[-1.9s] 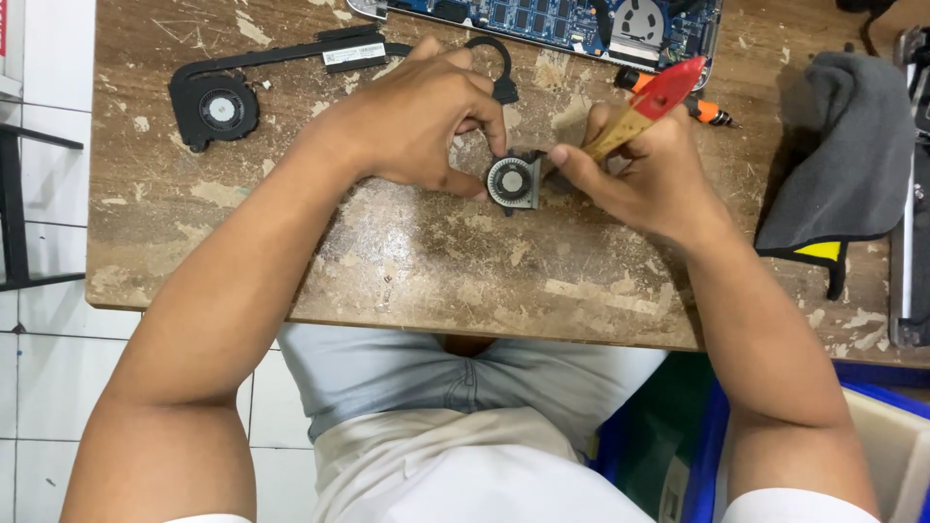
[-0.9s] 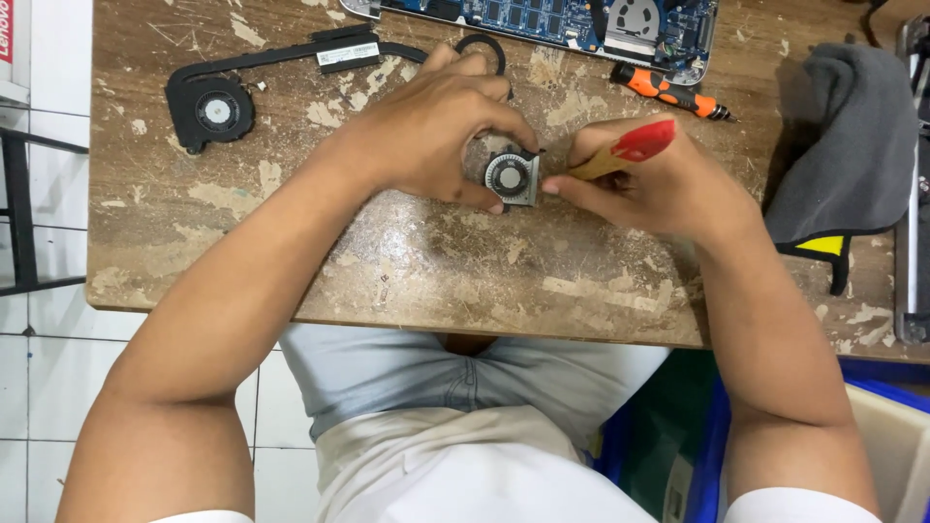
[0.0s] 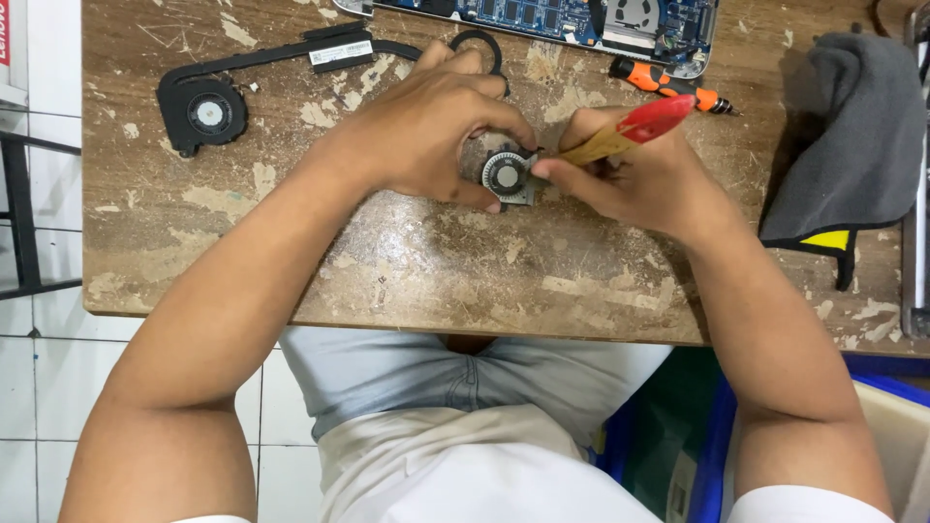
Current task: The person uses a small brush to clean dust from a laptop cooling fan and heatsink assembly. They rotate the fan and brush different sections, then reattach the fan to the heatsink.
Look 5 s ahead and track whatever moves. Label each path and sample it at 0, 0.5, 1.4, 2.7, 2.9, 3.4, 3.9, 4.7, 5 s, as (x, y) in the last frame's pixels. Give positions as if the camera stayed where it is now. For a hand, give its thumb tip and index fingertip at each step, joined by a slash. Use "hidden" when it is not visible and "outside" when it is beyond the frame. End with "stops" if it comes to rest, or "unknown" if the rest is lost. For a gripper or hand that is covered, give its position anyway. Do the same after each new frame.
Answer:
small brush with red-tipped wooden handle: (610, 139) (599, 135) (620, 115) (651, 159) (654, 157) (648, 152) (695, 171) stops
small laptop cooling fan: (507, 176) (507, 176) (508, 176) (508, 178) (508, 178) (508, 178) (508, 180) (518, 195) (522, 194)
black heatsink assembly with heat pipe: (315, 49) (315, 49) (315, 49) (315, 49) (315, 49) (335, 67) (341, 74) stops
left hand: (494, 220)/(527, 150) (490, 221)/(525, 152) (492, 221)/(527, 150) (470, 140)/(456, 44) (419, 110)/(421, 27) (413, 96)/(416, 60) (422, 103)/(425, 87) stops
right hand: (537, 175)/(566, 172) (533, 169)/(561, 168) (561, 136)/(591, 151) (672, 199)/(682, 174) (672, 198)/(686, 171) (625, 177)/(664, 155) (527, 241)/(514, 152) (526, 232)/(509, 166) (528, 228)/(521, 168)

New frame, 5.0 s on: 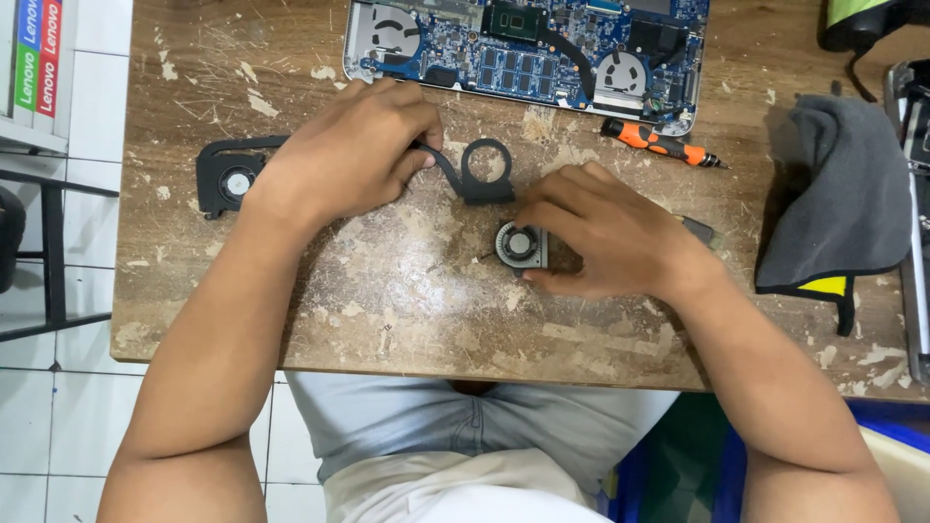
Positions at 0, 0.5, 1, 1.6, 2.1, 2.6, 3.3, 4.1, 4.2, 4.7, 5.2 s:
small laptop cooling fan: (520, 244) (520, 236) (519, 227) (522, 228) (506, 250) (504, 237) (512, 227) stops
black heatsink assembly with heat pipe: (352, 144) (355, 153) (374, 165) (373, 168) (374, 167) (366, 171) (364, 176) (370, 180) stops
left hand: (424, 163)/(427, 147) (430, 180)/(435, 165) (447, 208)/(452, 192) (456, 213)/(465, 197) (453, 202)/(460, 188) (445, 202)/(456, 188) (442, 201)/(453, 188) (449, 212)/(460, 204) (450, 216)/(463, 206) (459, 221)/(464, 209) (487, 287)/(502, 205)
right hand: (527, 277)/(519, 222) (534, 275)/(561, 232) (539, 273)/(559, 222) (546, 271)/(544, 208) (527, 271)/(518, 159) (521, 264)/(522, 138) (526, 276)/(512, 164) (542, 274)/(512, 190) (542, 274)/(513, 191) (543, 273)/(514, 189) (552, 262)/(526, 183)

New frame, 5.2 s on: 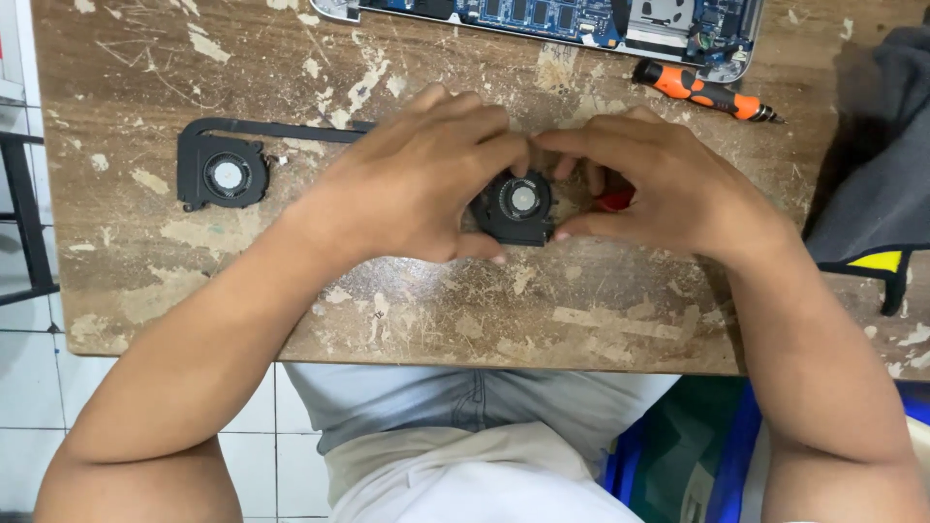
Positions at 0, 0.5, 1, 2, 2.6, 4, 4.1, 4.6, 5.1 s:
black heatsink assembly with heat pipe: (352, 142) (367, 138) (366, 146) (365, 145) (365, 146) (361, 124) stops
left hand: (493, 266)/(510, 170) (518, 256)/(523, 172) (521, 261)/(532, 175) (520, 257)/(528, 172) (519, 258)/(516, 181) (508, 232)/(523, 149) (506, 228)/(516, 155) (509, 230)/(516, 163) (509, 230)/(522, 163)
right hand: (567, 237)/(539, 143) (560, 227)/(537, 143) (557, 215)/(539, 159) (556, 215)/(534, 161) (557, 210)/(539, 163) (551, 188)/(544, 181) (554, 186)/(546, 183) (556, 191)/(554, 179) (556, 178)/(556, 171)

